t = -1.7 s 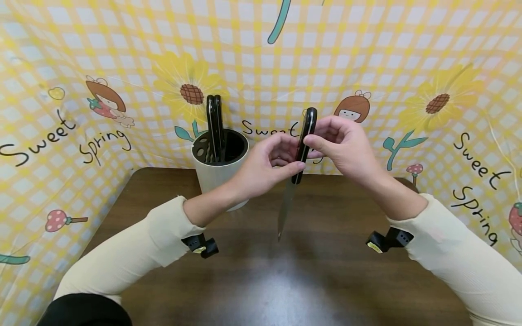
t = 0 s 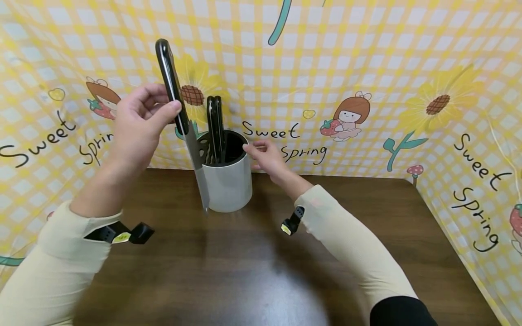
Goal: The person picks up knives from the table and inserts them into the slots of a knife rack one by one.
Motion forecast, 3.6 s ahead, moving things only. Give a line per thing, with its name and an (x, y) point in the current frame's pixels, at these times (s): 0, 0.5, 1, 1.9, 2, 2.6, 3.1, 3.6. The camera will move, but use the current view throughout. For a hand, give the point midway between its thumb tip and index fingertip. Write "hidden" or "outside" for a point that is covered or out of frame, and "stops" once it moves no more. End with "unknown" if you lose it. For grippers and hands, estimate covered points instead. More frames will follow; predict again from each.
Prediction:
cleaver with black handle: (184, 128) (175, 109) (168, 87) (187, 91) (190, 96) (200, 123) (203, 132) (204, 135)
left hand: (170, 100) (160, 81) (153, 59) (176, 70) (181, 75) (191, 109) (196, 130) (196, 134)

